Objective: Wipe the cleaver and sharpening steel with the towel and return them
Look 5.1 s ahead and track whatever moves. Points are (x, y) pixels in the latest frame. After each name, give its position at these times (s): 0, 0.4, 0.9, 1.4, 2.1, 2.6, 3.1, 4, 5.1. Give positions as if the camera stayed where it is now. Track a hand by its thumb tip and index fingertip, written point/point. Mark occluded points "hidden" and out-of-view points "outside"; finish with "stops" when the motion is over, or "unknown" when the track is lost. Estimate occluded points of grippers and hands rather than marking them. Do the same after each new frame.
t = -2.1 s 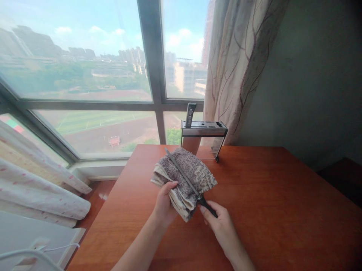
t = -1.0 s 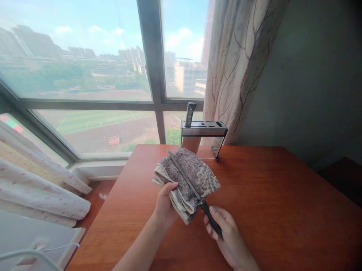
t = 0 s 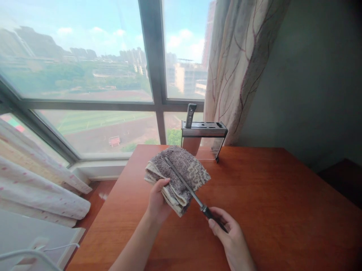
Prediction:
black-handled sharpening steel: (196, 197) (196, 192) (196, 197) (197, 197) (198, 201) (218, 197) (226, 195) (232, 205) (228, 193)
gray patterned towel: (178, 178) (184, 182) (182, 181) (178, 179) (172, 176) (165, 170) (174, 179) (177, 183) (173, 176)
left hand: (172, 180)/(178, 170) (178, 184)/(184, 175) (175, 181)/(182, 174) (174, 180)/(178, 172) (169, 178)/(172, 169) (169, 180)/(161, 169) (171, 182)/(167, 173) (176, 183)/(172, 179) (168, 172)/(172, 167)
right hand: (210, 220)/(209, 211) (205, 214)/(205, 205) (212, 215)/(204, 214) (212, 220)/(210, 210) (210, 225)/(208, 215) (240, 218)/(237, 210) (250, 207)/(246, 200) (264, 226)/(256, 215) (256, 206)/(249, 201)

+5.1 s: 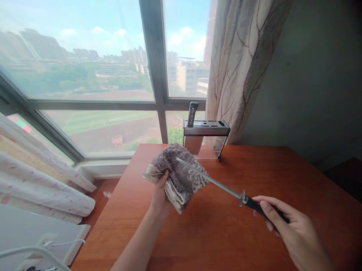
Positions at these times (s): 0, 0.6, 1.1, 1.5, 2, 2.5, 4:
black-handled sharpening steel: (232, 193) (196, 193) (208, 192) (231, 181) (208, 177) (184, 168) (194, 169)
gray patterned towel: (176, 175) (185, 180) (178, 177) (182, 183) (208, 208) (192, 193) (206, 203)
left hand: (171, 172)/(175, 167) (177, 177)/(187, 174) (173, 175)/(179, 168) (174, 177)/(182, 174) (204, 206)/(206, 188) (190, 181)/(195, 179) (189, 148)/(190, 145)
right hand: (261, 206)/(253, 201) (216, 208)/(212, 210) (232, 208)/(234, 199) (269, 176)/(271, 164) (212, 141)/(214, 141) (207, 167)/(203, 161) (196, 201)/(194, 193)

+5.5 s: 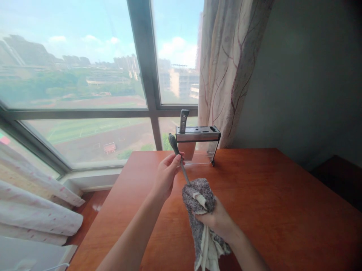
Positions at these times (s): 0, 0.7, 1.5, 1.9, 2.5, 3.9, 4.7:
black-handled sharpening steel: (186, 176) (191, 181) (185, 159) (164, 140) (194, 183) (186, 180) (190, 185)
gray patterned towel: (203, 215) (201, 203) (202, 210) (211, 212) (207, 173) (205, 165) (207, 166)
left hand: (180, 156)/(184, 154) (189, 174)/(192, 168) (188, 161)/(192, 162) (170, 141)/(172, 142) (199, 181)/(199, 188) (188, 181)/(189, 187) (195, 186)/(196, 193)
right hand: (191, 212)/(189, 204) (191, 201)/(189, 192) (194, 206)/(190, 197) (204, 200)/(204, 191) (221, 166)/(209, 163) (223, 160)/(212, 154) (212, 163)/(212, 160)

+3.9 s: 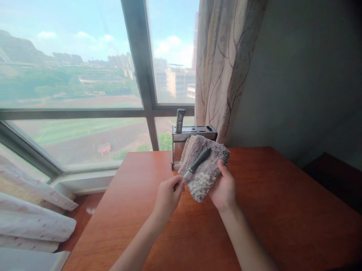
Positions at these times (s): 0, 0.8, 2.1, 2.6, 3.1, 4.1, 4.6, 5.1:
black-handled sharpening steel: (183, 181) (187, 186) (190, 185) (190, 189) (187, 188) (190, 184) (191, 185) (188, 183)
gray patterned towel: (203, 166) (204, 167) (201, 181) (202, 188) (201, 189) (202, 188) (204, 185) (204, 178)
left hand: (185, 181)/(186, 188) (192, 187)/(193, 194) (191, 183)/(193, 191) (191, 185)/(193, 198) (188, 183)/(192, 195) (192, 184)/(192, 188) (194, 183)/(195, 189) (191, 180)/(192, 187)
right hand: (220, 160)/(209, 154) (209, 163)/(209, 160) (211, 173)/(201, 175) (204, 180)/(202, 176) (205, 180)/(200, 178) (204, 178)/(202, 175) (212, 174)/(201, 179) (204, 176)/(205, 173)

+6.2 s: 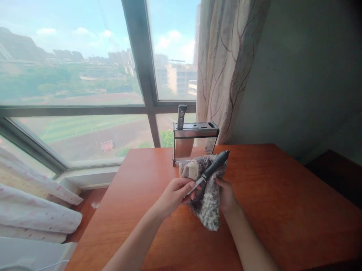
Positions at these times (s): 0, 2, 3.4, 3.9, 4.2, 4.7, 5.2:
black-handled sharpening steel: (195, 186) (193, 183) (195, 185) (194, 180) stops
gray patterned towel: (205, 188) (209, 186) (207, 161) (201, 165) (201, 166) (208, 163) (207, 163)
left hand: (197, 183)/(201, 193) (195, 182)/(195, 190) (194, 181)/(196, 193) (195, 180)/(195, 189) (194, 180)/(195, 185) (195, 182)/(195, 189) (194, 179)/(195, 188)
right hand: (212, 180)/(205, 178) (218, 171)/(205, 173) (219, 153)/(211, 147) (221, 162)/(198, 163) (216, 172)/(201, 166) (223, 161)/(215, 155) (222, 164)/(214, 158)

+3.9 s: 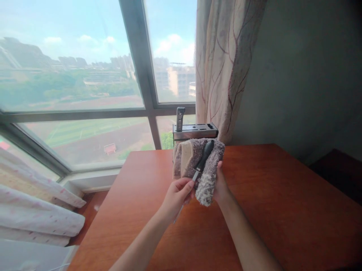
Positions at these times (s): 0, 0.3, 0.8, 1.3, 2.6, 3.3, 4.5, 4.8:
black-handled sharpening steel: (192, 182) (190, 181) (192, 181) (191, 181) (184, 175) (185, 176) (189, 179) (187, 178)
gray patterned towel: (200, 167) (199, 168) (207, 165) (206, 165) (204, 167) (201, 169) (202, 169) (207, 167)
left hand: (194, 181)/(193, 191) (193, 182)/(194, 187) (194, 184)/(195, 190) (193, 181)/(195, 190) (187, 177)/(186, 183) (187, 178)/(186, 178) (192, 182)/(194, 183) (190, 181)/(192, 181)
right hand: (219, 163)/(197, 164) (214, 174)/(200, 168) (222, 162)/(214, 157) (220, 165)/(213, 160) (217, 166)/(209, 161) (212, 167)/(206, 165) (211, 170)/(202, 171) (220, 166)/(213, 159)

